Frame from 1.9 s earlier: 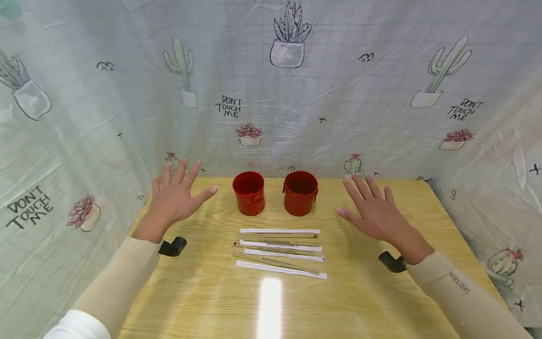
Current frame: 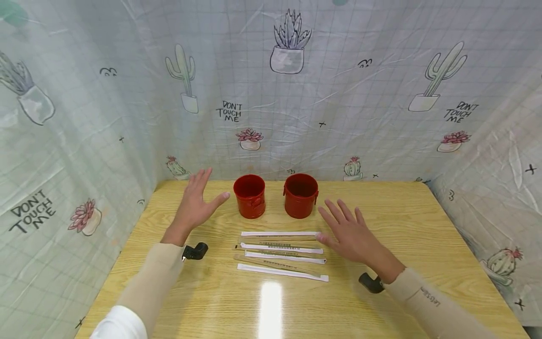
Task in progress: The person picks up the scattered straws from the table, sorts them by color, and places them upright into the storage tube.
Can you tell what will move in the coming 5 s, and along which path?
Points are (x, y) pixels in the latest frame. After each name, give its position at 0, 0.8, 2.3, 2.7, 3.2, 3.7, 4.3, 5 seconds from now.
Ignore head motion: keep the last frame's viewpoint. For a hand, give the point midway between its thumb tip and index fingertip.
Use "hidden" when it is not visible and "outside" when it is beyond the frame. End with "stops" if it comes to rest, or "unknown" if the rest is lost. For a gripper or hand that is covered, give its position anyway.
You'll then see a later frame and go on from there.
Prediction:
left hand: (217, 181) (225, 177) (242, 176) (243, 178) (244, 182) stops
right hand: (317, 222) (313, 229) (311, 233) unknown

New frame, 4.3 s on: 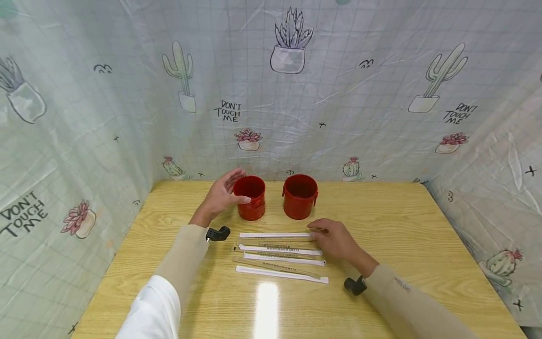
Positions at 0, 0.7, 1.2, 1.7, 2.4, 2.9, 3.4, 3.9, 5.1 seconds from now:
white paper-wrapped straw: (279, 234) (279, 234) (279, 234) (279, 236) (279, 236) (278, 235) (278, 238) (277, 238) (292, 199)
right hand: (309, 231) (305, 233) (304, 235) (302, 238) (301, 237) (299, 237) (302, 240) (302, 240) (293, 227)

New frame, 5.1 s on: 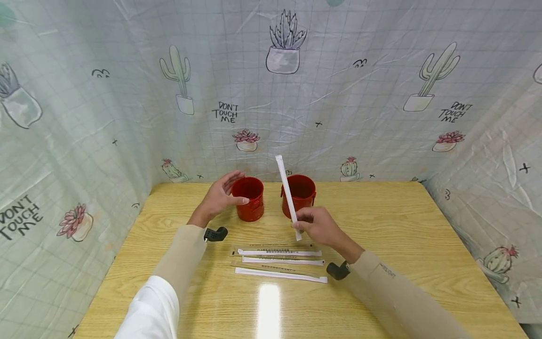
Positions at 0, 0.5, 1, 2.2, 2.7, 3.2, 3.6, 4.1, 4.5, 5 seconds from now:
white paper-wrapped straw: (289, 198) (284, 186) (276, 171) (251, 156) (248, 174) stops
right hand: (291, 226) (284, 215) (274, 200) (248, 181) (246, 188) (266, 205) (292, 238) (306, 249) (303, 252) (300, 254)

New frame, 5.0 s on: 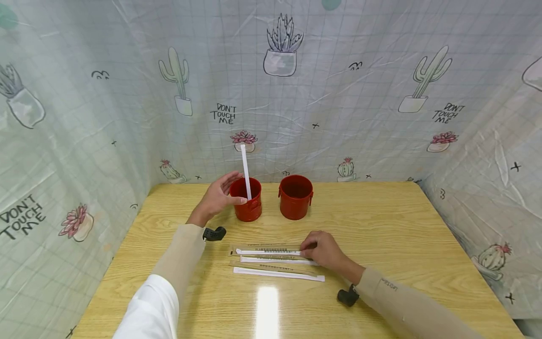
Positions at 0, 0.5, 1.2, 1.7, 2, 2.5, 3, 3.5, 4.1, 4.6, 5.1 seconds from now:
white wrapped straw with printed text: (277, 252) (277, 253) (273, 230) (276, 210) (276, 200) (276, 184) (271, 174) (263, 157) (258, 157) (251, 175) (251, 175)
brown paper-wrapped straw: (274, 245) (273, 234) stops
right hand: (298, 254) (300, 256) (296, 240) (294, 231) (287, 227) (276, 218) (269, 206) (258, 186) (253, 181) (255, 185) (263, 204)

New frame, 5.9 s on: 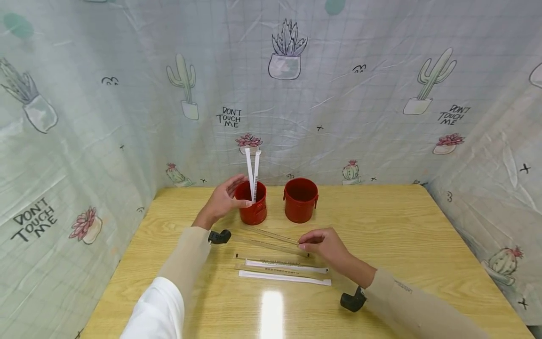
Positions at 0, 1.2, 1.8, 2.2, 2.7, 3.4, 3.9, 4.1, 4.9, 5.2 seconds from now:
white paper-wrapped straw: (286, 266) (287, 266) (285, 263) (288, 223) (286, 202) (274, 170) (267, 159) (265, 161) (261, 179) (261, 179)
right hand: (298, 246) (306, 269) (306, 267) (298, 247) (288, 230) (270, 198) (260, 185) (259, 185) (260, 189) (267, 204)

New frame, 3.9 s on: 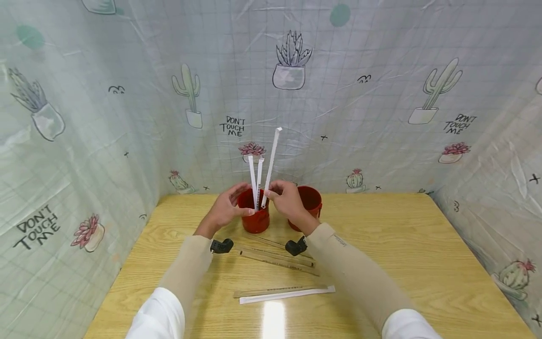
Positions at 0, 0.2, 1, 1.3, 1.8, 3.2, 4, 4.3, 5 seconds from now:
white paper-wrapped straw: (271, 168) (269, 169) (265, 187) stops
white paper-wrapped straw: (287, 295) (287, 295) (287, 295) (287, 295) (287, 295) (286, 297) (286, 302) (288, 300) (292, 239)
right hand: (263, 193) (262, 193) (263, 197) (270, 212) (289, 246) (310, 294) (314, 299) (316, 304) (298, 264)

